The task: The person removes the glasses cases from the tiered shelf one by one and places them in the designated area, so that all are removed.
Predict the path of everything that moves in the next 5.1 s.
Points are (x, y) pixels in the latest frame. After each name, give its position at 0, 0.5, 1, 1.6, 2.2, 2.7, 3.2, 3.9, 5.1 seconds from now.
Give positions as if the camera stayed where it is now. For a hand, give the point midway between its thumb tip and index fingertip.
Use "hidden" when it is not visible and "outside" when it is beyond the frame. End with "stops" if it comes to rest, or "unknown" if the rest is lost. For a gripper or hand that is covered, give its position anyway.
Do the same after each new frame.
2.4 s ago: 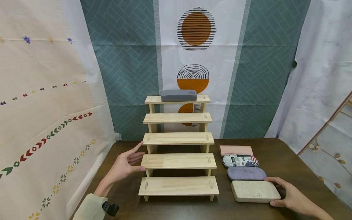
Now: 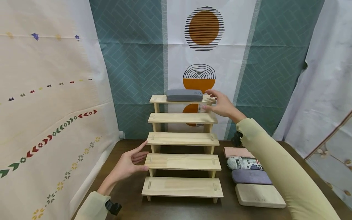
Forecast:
gray glasses case: (184, 95) (184, 95) (185, 95) (187, 96) (187, 97) (190, 98) (193, 102) (196, 113) (212, 140)
right hand: (202, 100) (196, 95) (195, 95) (195, 95) (194, 97) (197, 98) (200, 102) (205, 114) (221, 141)

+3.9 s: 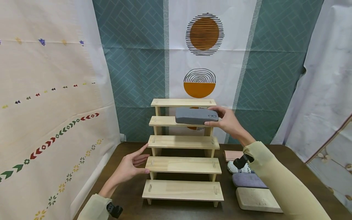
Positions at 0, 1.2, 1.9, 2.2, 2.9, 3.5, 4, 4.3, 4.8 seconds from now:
gray glasses case: (197, 116) (213, 143) (225, 154) (235, 159) (259, 167) (278, 171) (291, 175) (296, 177) (301, 183)
right hand: (205, 117) (222, 143) (234, 155) (243, 159) (269, 168) (288, 172) (299, 176) (304, 178) (309, 182)

